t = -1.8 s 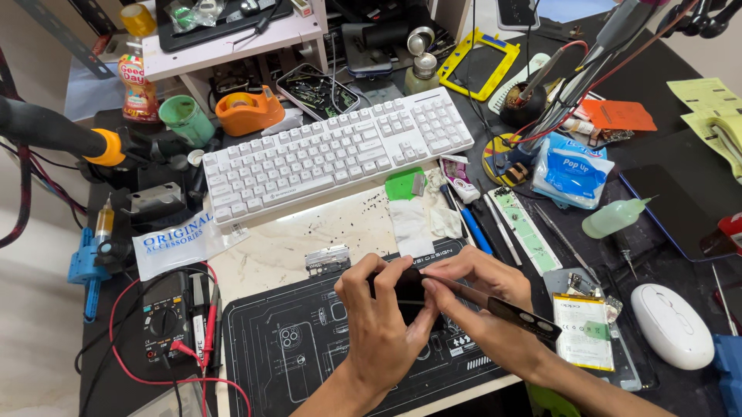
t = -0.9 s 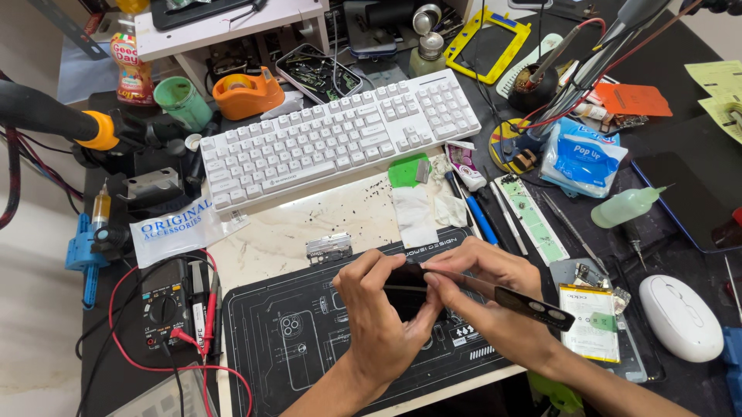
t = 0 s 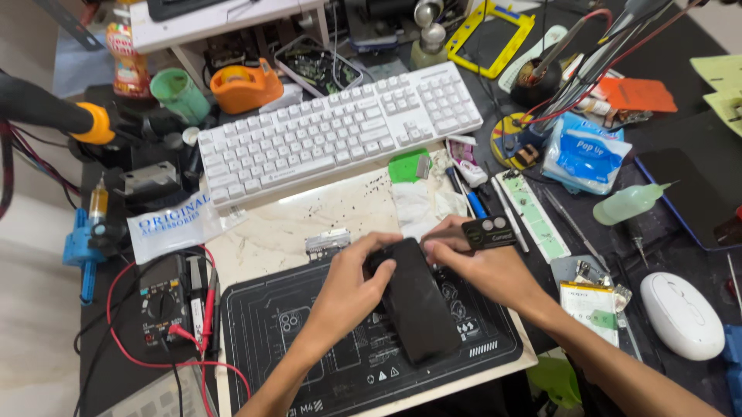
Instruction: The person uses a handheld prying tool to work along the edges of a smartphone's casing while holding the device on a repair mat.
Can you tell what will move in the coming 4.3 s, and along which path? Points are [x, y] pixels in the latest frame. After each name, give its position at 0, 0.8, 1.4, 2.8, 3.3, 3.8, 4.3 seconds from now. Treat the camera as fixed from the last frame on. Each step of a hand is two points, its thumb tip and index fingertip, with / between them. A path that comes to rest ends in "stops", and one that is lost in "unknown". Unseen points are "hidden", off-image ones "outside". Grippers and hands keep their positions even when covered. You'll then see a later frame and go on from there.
black smartphone: [413, 301] [414, 315] [412, 310] [414, 319] [420, 317] stops
metal prying tool with black handle: [471, 235] [468, 247] [466, 240] [457, 246] [452, 247] [435, 249] [436, 248]
left hand: [397, 259]/[402, 231] [403, 286]/[403, 272] [400, 277]/[402, 254] [434, 401]/[395, 283] [444, 384]/[403, 282] stops
right hand: [428, 248]/[426, 246] [420, 262]/[422, 259] [424, 252]/[422, 256] [417, 259]/[422, 259] [413, 258]/[417, 258] [405, 258]/[412, 260] [407, 258]/[416, 259]

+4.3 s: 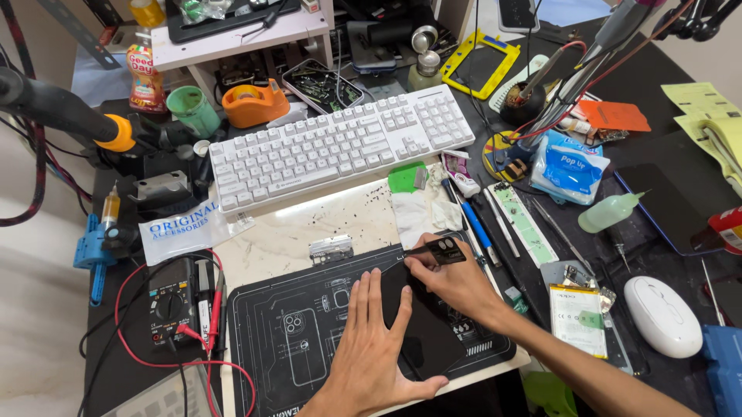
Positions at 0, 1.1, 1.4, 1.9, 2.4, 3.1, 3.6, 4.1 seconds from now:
metal prying tool with black handle: [436, 253] [469, 302] [487, 325] [497, 347] [467, 313] [450, 292] [493, 345] [487, 335]
right hand: [408, 262]/[416, 263] [434, 296]/[443, 303] [448, 318]/[457, 325] [458, 331]/[465, 337] [439, 305]/[446, 306] [424, 288]/[430, 290] [454, 332]/[462, 337] [453, 326]/[458, 328]

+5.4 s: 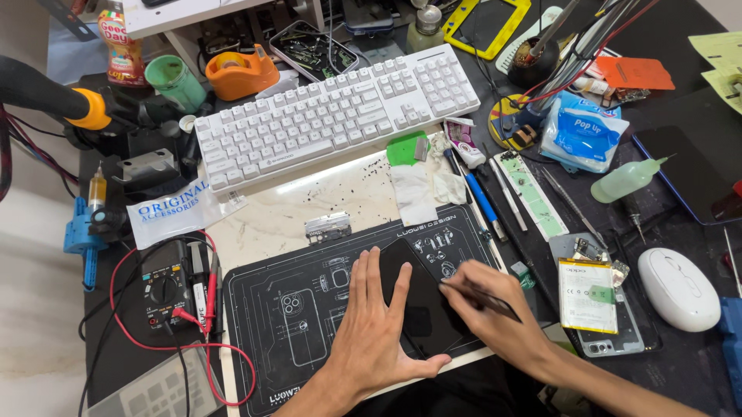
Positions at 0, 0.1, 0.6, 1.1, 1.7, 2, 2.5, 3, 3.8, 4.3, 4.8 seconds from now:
black smartphone: [421, 298] [422, 299] [422, 299] [423, 298] [422, 299] [422, 298] [422, 298] [422, 301] [413, 245] [409, 242] [410, 239]
metal prying tool with black handle: [482, 299] [465, 280] [462, 269] [477, 284] [451, 251] [458, 257] [459, 258] [451, 243] [521, 221] [505, 243] [503, 259]
left hand: [446, 362]/[402, 263] [447, 363]/[403, 265] [449, 362]/[404, 265] [447, 362]/[405, 265] [450, 363]/[403, 265] [447, 362]/[404, 264] [447, 361]/[404, 264] [446, 367]/[404, 270] [421, 305]/[453, 255] [432, 270]/[413, 206] [441, 243]/[414, 204]
right hand: [446, 292]/[455, 294] [431, 275]/[438, 274] [428, 268]/[437, 271] [438, 280]/[444, 281] [415, 250]/[422, 252] [421, 256]/[430, 259] [422, 259]/[432, 262] [412, 250]/[424, 250] [456, 212]/[456, 210] [446, 227]/[447, 221] [446, 240]/[445, 229]

